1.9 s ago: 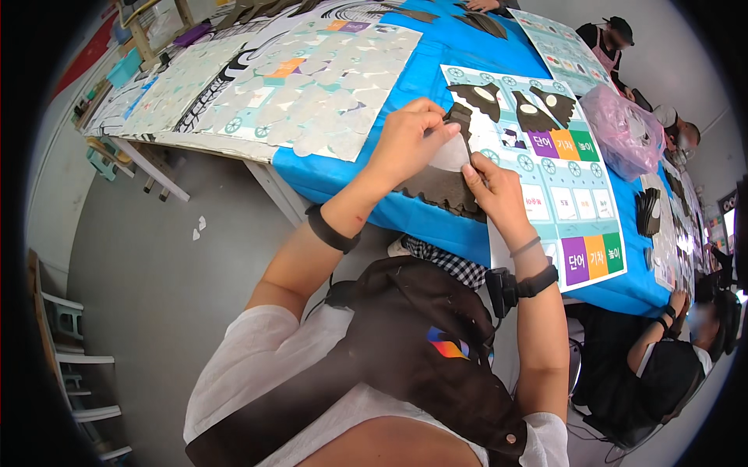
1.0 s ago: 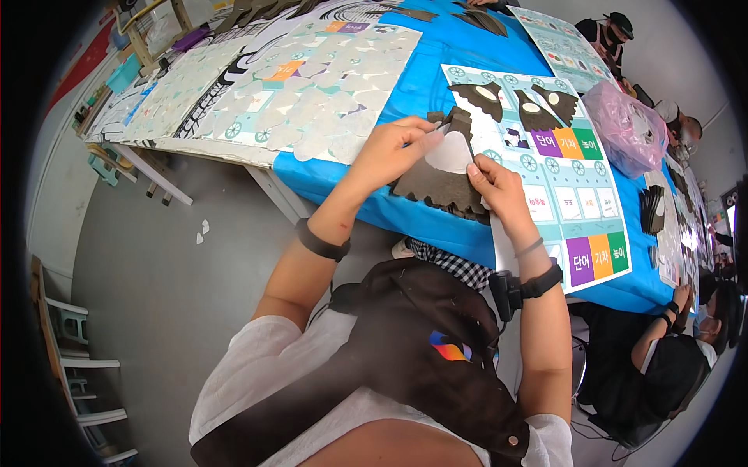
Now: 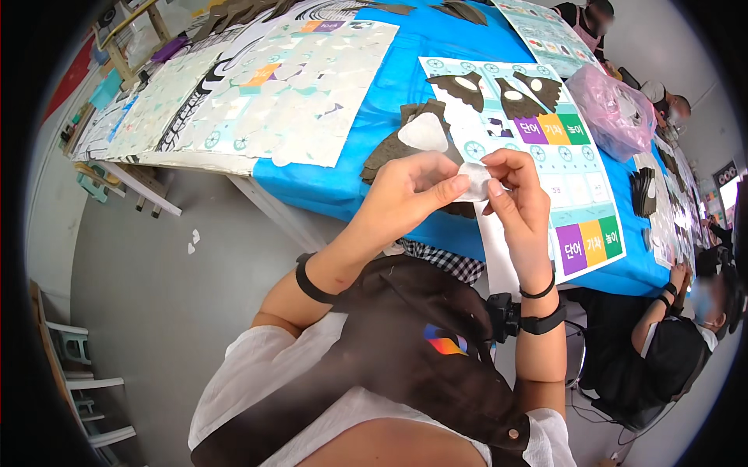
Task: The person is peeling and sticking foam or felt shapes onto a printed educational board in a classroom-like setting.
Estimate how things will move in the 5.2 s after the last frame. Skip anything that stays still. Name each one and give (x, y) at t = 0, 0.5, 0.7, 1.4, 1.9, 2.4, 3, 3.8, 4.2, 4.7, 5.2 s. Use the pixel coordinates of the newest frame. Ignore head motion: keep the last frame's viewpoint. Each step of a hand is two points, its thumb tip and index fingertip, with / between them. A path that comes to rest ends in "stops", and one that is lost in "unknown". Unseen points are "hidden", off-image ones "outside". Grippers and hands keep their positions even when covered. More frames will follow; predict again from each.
brown fabric piece with oval hole: (518, 102) (518, 102) (518, 102) (518, 102) (518, 102) (518, 102) (509, 105) (517, 106) (430, 146) (427, 168) (427, 164)
white rounded triangular patch: (472, 182) (452, 182) (452, 190) (448, 191) (459, 212) (425, 196) (332, 229) (358, 236) (367, 159) (415, 143) (434, 139)
left hand: (461, 179)/(459, 182) (441, 170)/(436, 166) (445, 178)/(438, 173) (427, 179)/(420, 173) (431, 206)/(431, 166) (399, 195)/(405, 180) (322, 222)/(313, 215) (336, 224)/(335, 217) (344, 159)/(342, 157) (401, 139)/(396, 142) (415, 136)/(410, 136)
right hand: (492, 179)/(486, 159) (474, 203)/(470, 181) (462, 208)/(458, 204) (471, 205)/(454, 201) (488, 213)/(492, 205) (470, 170)/(474, 165) (521, 115)/(527, 103) (526, 116)/(532, 112) (460, 162)/(466, 154) (463, 159)/(473, 159) (451, 156)/(458, 157)

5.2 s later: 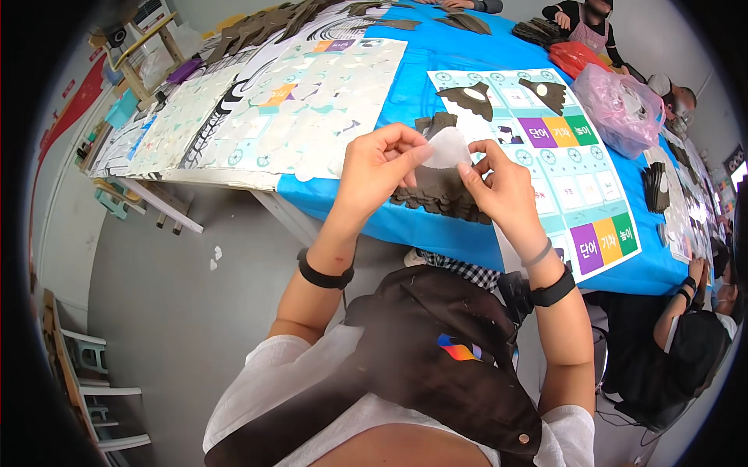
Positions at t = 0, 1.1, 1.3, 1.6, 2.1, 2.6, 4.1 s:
brown fabric piece with oval hole: (469, 99) (469, 99) (469, 99) (469, 99) (469, 99) (468, 97) (427, 165)
left hand: (428, 147)/(424, 148) (423, 145)/(414, 138) (420, 144)/(413, 137) (413, 144)/(411, 134) (457, 183)/(460, 147) (464, 188)/(461, 144) (263, 143)/(259, 141)
right hand: (463, 165)/(471, 165) (461, 156)/(468, 164) (459, 157)/(467, 163) (461, 161)/(473, 164) (503, 132)/(511, 140) (480, 113)/(496, 115) (508, 202)/(520, 214)

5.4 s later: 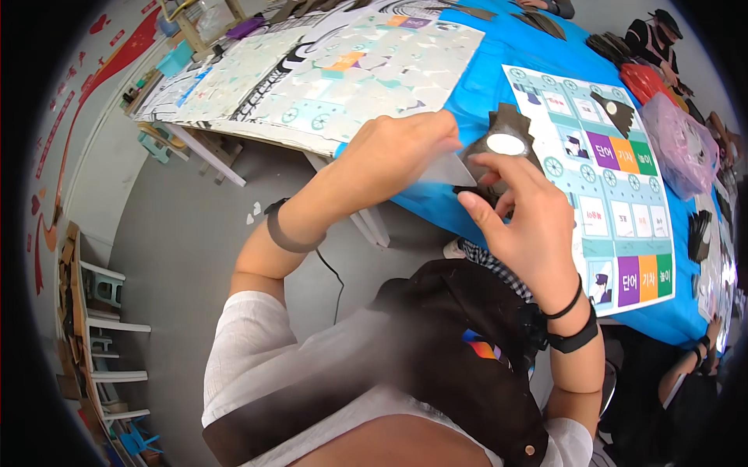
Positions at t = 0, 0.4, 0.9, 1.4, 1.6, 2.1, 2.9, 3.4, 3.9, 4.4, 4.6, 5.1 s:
brown fabric piece with oval hole: (615, 113) (615, 113) (615, 113) (615, 113) (615, 113) (615, 113) (615, 113) (597, 115) (600, 124) (610, 143) (611, 147) (578, 111)
white rounded triangular patch: (446, 170) (494, 177) (510, 141) (506, 141) (505, 142) (504, 142) (505, 149) stops
left hand: (449, 143)/(438, 138) (487, 178)/(480, 134) (493, 138)/(485, 139) (491, 139)/(479, 123) (491, 140)/(477, 126) (487, 142)/(475, 130) (507, 181)/(517, 141) (494, 179)/(498, 145) (502, 192)/(527, 165) (516, 218)/(534, 161) (521, 213)/(527, 147) (341, 93)/(339, 92)
right hand: (474, 194)/(486, 168) (517, 190)/(521, 196) (525, 152)/(531, 161) (522, 148)/(526, 163) (523, 150)/(529, 163) (522, 152)/(530, 161) (557, 170)/(558, 170) (602, 116)/(601, 111) (609, 134)/(603, 109) (617, 154)/(629, 170) (617, 159)/(627, 172) (595, 133)/(590, 124)

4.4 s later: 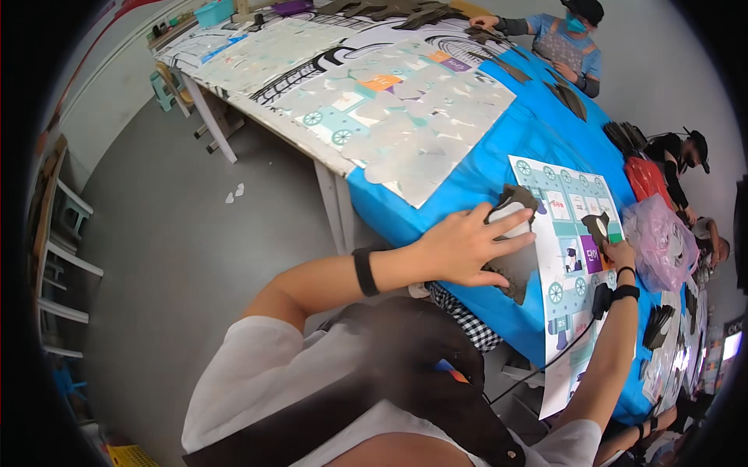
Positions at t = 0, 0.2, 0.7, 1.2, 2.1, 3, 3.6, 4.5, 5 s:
brown fabric piece with oval hole: (600, 231) (600, 235) (589, 209) (505, 241) stops
white rounded triangular patch: hidden hidden hidden hidden (363, 98) (472, 279) (479, 268) (511, 215) (511, 216)
left hand: (501, 283)/(533, 239) (508, 281)/(533, 226) (374, 112)/(372, 109) (377, 118)/(376, 116) (372, 96)/(367, 98) (476, 280)/(510, 258) (458, 273)/(463, 253) (498, 205)/(482, 210) (498, 208)/(481, 212)
right hand: (603, 242)/(609, 258) (601, 246)/(607, 260) (594, 229)/(592, 217) (525, 254)/(533, 253) (527, 333)/(523, 332) (495, 295)/(513, 276) (502, 283)/(508, 287) (525, 233)/(524, 242) (526, 235)/(524, 243)

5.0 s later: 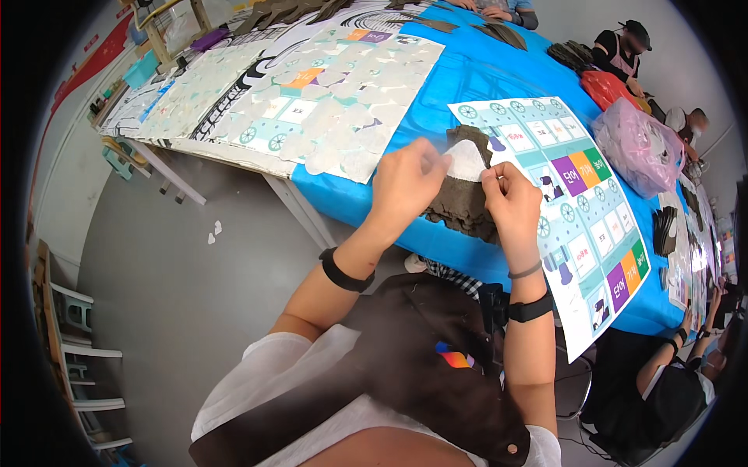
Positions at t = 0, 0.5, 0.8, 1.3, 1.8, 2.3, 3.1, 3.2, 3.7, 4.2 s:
stack of brown fabric pieces: (463, 196) (463, 196) (463, 196) (463, 196) (457, 187) (464, 191) (471, 193) (473, 192) (485, 197) (490, 208)
brown fabric piece with oval hole: (463, 188) (463, 188) (463, 188) (463, 188) (458, 183) (464, 187) (471, 191) (473, 190) (483, 196) (485, 207)
white rounded triangular patch: (464, 161) (464, 162) (452, 159) (452, 159) (460, 158) (467, 170) (470, 170) (470, 170) (469, 177) (454, 184)
left hand: (446, 157)/(431, 167) (442, 159)/(425, 163) (448, 173)/(434, 153) (444, 178)/(433, 157) (474, 164)/(442, 141) (473, 142)/(467, 147) (499, 179)/(476, 141) (496, 181)/(475, 141) (495, 183)/(480, 143) (475, 185)/(465, 144)
right hand: (486, 174)/(488, 183) (489, 180)/(494, 173) (455, 194)/(463, 155) (446, 202)/(459, 159) (442, 237)/(466, 186) (447, 245)/(469, 195) (452, 251)/(468, 203) (453, 254)/(468, 205) (454, 259)/(468, 211) (458, 266)/(455, 253)

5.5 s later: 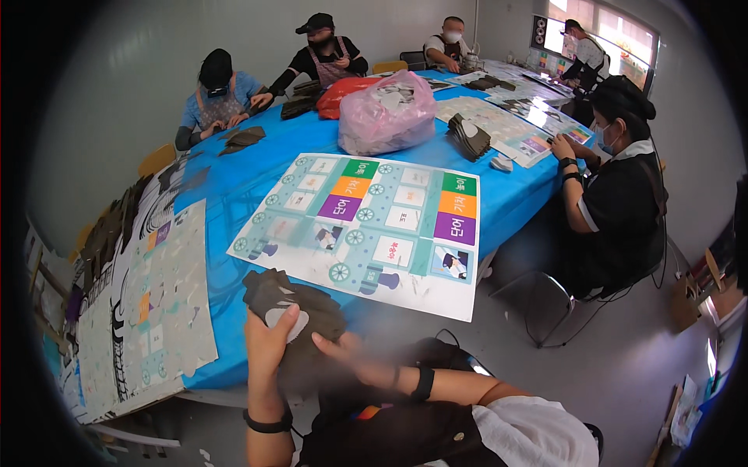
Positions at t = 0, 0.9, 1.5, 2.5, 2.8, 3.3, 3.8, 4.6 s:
printed train poster board: (365, 219) (365, 219) (365, 219) (365, 219) (365, 219) (365, 219) (367, 213) (360, 57)
stack of brown fabric pieces: (294, 327) (267, 309) (275, 300) (283, 303) (297, 295) (300, 298) (303, 317) (311, 316)
white rounded triangular patch: (286, 321) (278, 325) (279, 324) (288, 324) (304, 323) hidden hidden hidden
left hand: (293, 307)/(275, 287) (267, 339)/(193, 299) (295, 322)/(240, 281) (311, 327)/(237, 264) (318, 325)/(275, 284) (318, 327)/(277, 288) (310, 335)/(276, 305) (316, 333)/(275, 308)
right hand: (310, 338)/(307, 340) (277, 310)/(266, 275) (278, 313)/(272, 270) (288, 315)/(276, 260) (290, 311)/(287, 270) (493, 234)/(496, 238) (473, 258)/(475, 221) (376, 70)/(396, 58)

